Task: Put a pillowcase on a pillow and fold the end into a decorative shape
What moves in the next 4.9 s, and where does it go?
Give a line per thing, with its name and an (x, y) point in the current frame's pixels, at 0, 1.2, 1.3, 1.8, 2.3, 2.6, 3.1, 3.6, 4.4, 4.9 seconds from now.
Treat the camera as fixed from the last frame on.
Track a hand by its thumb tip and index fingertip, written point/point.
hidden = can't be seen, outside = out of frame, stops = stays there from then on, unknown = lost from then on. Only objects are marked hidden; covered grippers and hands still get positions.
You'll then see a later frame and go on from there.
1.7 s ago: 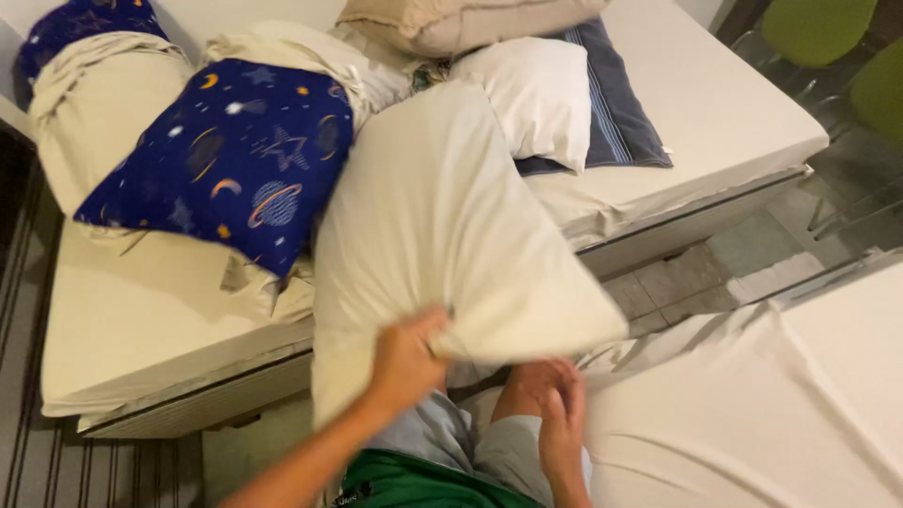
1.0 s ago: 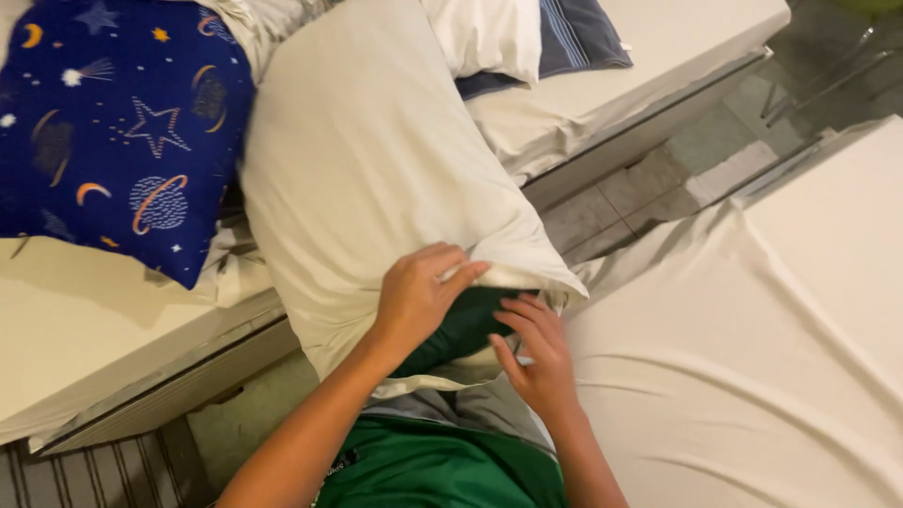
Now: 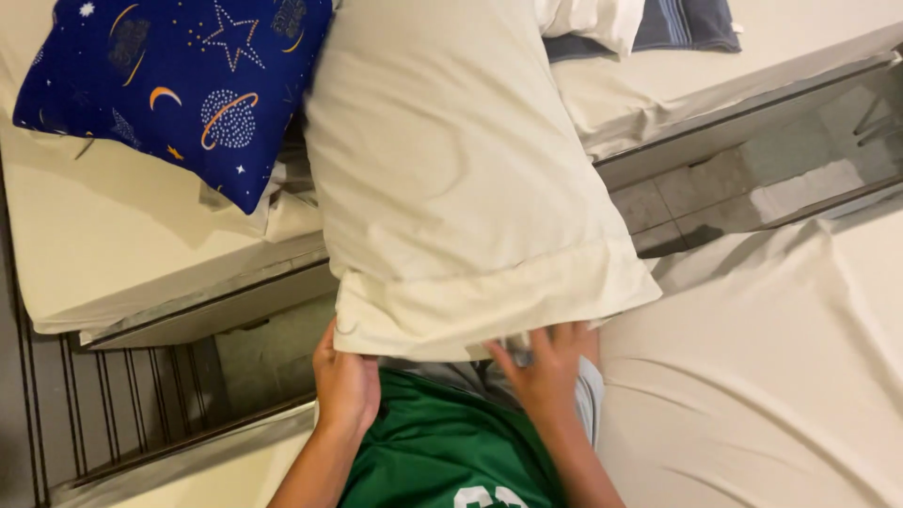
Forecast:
cream pillowcase: (451, 176) (470, 166) (477, 160) (462, 159) (476, 147) (477, 139) (463, 122) (459, 150) (485, 145) (492, 151)
dark green pillow: hidden hidden hidden (421, 338) (457, 328) (480, 319) (503, 302) (498, 322) (508, 337) (513, 356)
left hand: (358, 314)/(361, 293) (377, 331)/(373, 311) (386, 317)/(392, 299) (341, 217)/(349, 218) (538, 314)/(544, 273) (613, 262)/(609, 261) (573, 199)/(565, 189) (381, 306)/(385, 297) (405, 182)/(388, 209) (652, 309)/(665, 288)
right hand: (485, 339)/(522, 301) (453, 337)/(460, 286) (469, 340)/(474, 297) (438, 389)/(434, 380) (593, 304)/(609, 302) (615, 311)/(618, 302) (648, 253)/(655, 269) (484, 402)/(474, 360) (486, 431)/(478, 395) (633, 338)/(637, 330)

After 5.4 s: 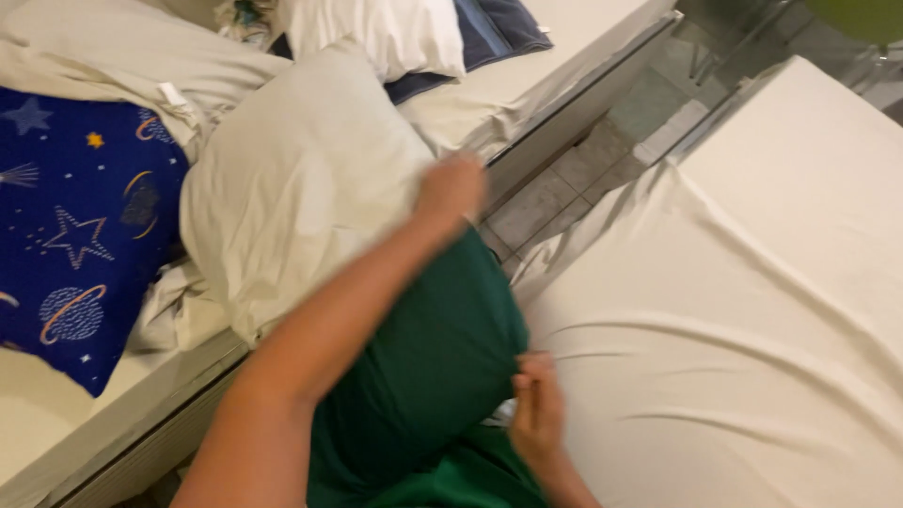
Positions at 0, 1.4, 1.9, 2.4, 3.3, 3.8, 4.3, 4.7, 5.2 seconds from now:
cream pillowcase: (303, 183) (317, 198) (317, 192) (373, 137) (358, 218) (353, 224) (365, 225) (350, 215) (366, 233)
dark green pillow: (423, 360) (435, 345) (446, 350) (507, 368) (537, 339) (517, 348) (551, 365) (535, 354) (564, 360)
left hand: (472, 174)/(472, 180) (235, 309)/(248, 318) (370, 274)/(336, 249) (363, 297)/(330, 269) (375, 324)/(381, 303) (359, 337)/(353, 351) (466, 334)/(449, 269) (485, 156)/(484, 168) unknown
right hand: (525, 380)/(521, 371) (449, 420)/(439, 397) (519, 247)/(538, 232) (518, 321)/(519, 333) (441, 455)/(436, 440) (544, 228)/(564, 212) (501, 308)/(519, 273) (510, 318)/(520, 292) (609, 279)/(612, 261)

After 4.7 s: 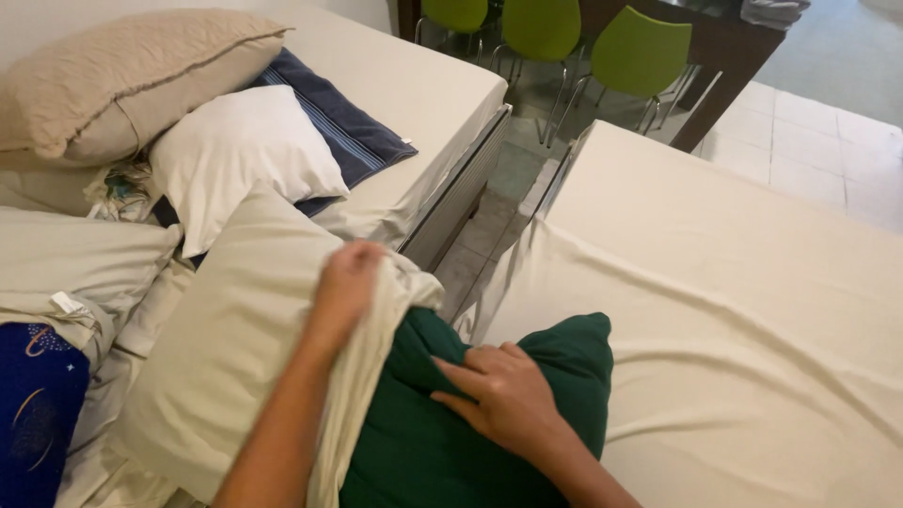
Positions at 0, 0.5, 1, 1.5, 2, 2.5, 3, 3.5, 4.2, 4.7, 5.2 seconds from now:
cream pillowcase: (261, 346) (287, 355) (306, 361) (285, 359) (280, 369) (266, 231) (324, 365) (300, 368) (310, 361) (319, 377) (348, 373)
dark green pillow: (473, 416) (511, 407) (521, 387) (489, 409) (483, 412) (610, 377) (531, 378) (508, 384) (510, 402) (510, 405) (519, 403)
right hand: (440, 391)/(441, 363) (523, 319)/(520, 302) (418, 485)/(418, 471) outside/(419, 498) (470, 315)/(476, 331) (479, 435)/(458, 407) (424, 499)/(434, 490) outside/(440, 506) (445, 330)/(459, 299) (435, 385)/(436, 351) (483, 327)/(477, 304)

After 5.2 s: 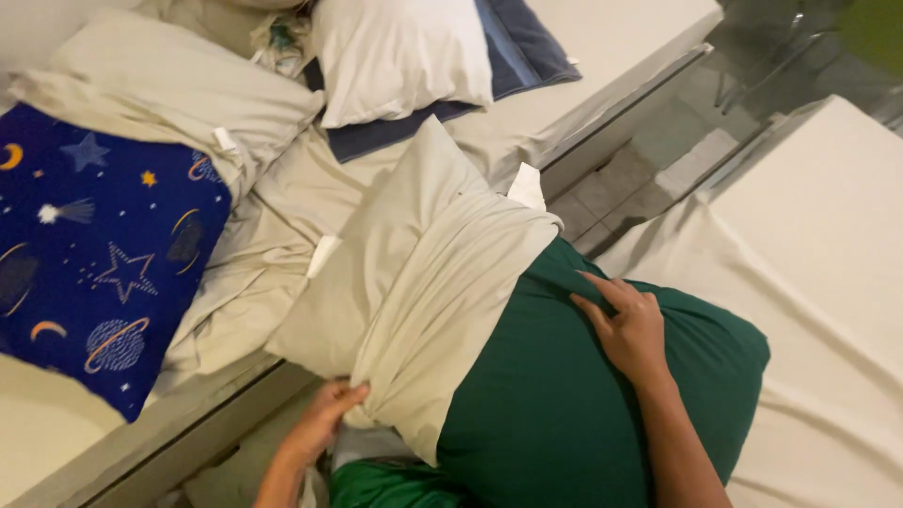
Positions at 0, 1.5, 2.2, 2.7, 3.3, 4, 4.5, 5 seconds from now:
cream pillowcase: (423, 289) (374, 296) (372, 320) (376, 336) (386, 310) (386, 313) (365, 299) (357, 294)
dark green pillow: (586, 388) (587, 386) (562, 385) (566, 398) (571, 389) (570, 361) (549, 370) (558, 370)
left hand: (369, 391)/(381, 397) (300, 390)/(272, 380) (262, 361)/(273, 358) (397, 300)/(392, 244) (351, 189)/(342, 186) (303, 405)/(313, 399) (194, 325)/(217, 325) (414, 347)/(383, 306)
right hand: (578, 300)/(581, 274) (461, 504)/(450, 455) (511, 258)/(523, 237) (484, 336)/(495, 291) (543, 324)/(547, 283) (433, 472)/(432, 397) (436, 444)/(422, 426) (500, 246)/(513, 240)

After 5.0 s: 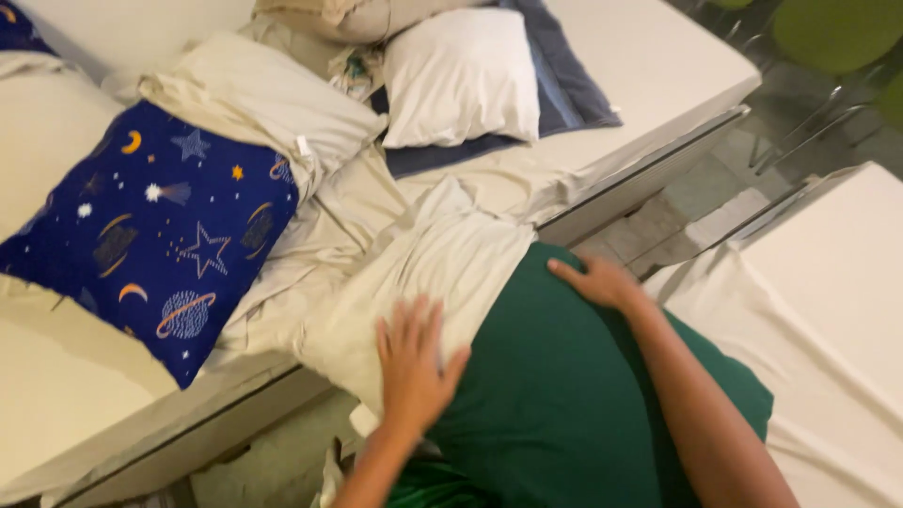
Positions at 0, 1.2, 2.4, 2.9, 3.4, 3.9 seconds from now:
cream pillowcase: (416, 289) (489, 284) (472, 295) (513, 215) (486, 316) (497, 316)
dark green pillow: (600, 388) (676, 392) (659, 410) outside (736, 435) (733, 432)
left hand: (464, 345)/(439, 303) (382, 338)/(394, 340) (454, 357)/(436, 315) (475, 299)/(444, 253) (397, 316)/(389, 319) (437, 280)/(419, 265)
right hand: (552, 261)/(562, 259) (533, 456)/(513, 421) (561, 281)/(582, 282) (674, 396)/(667, 383) (568, 442)/(554, 385) (570, 475)/(547, 437)

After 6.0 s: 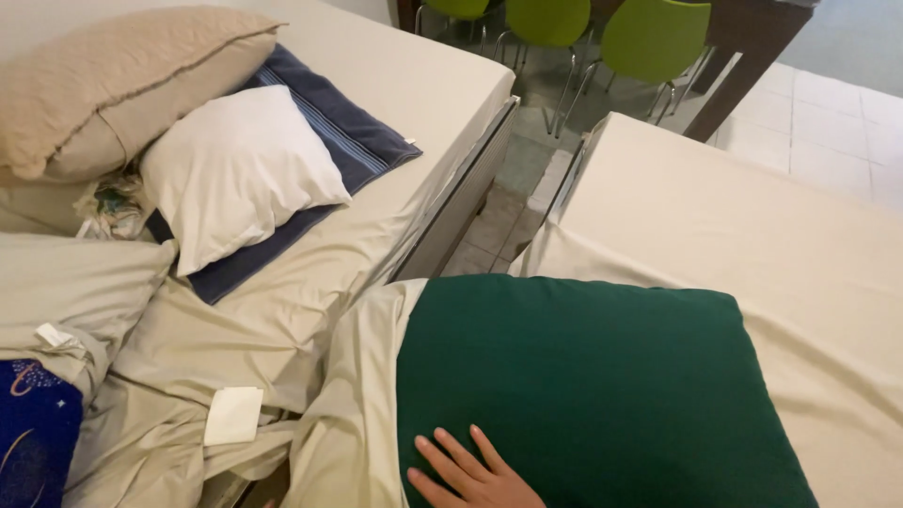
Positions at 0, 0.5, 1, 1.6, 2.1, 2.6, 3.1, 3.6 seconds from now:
cream pillowcase: hidden (354, 414) (352, 410) (386, 317) (420, 365) (392, 365) (412, 345) (403, 365)
dark green pillow: (586, 395) (593, 387) (593, 405) (649, 408) (629, 416) (606, 414) (614, 417) (610, 424)
right hand: outside/(412, 459) outside/(464, 485) (461, 344)/(450, 323) (542, 389)/(533, 347) outside (465, 489)/(444, 443) (446, 507)/(439, 446) (493, 313)/(509, 294)

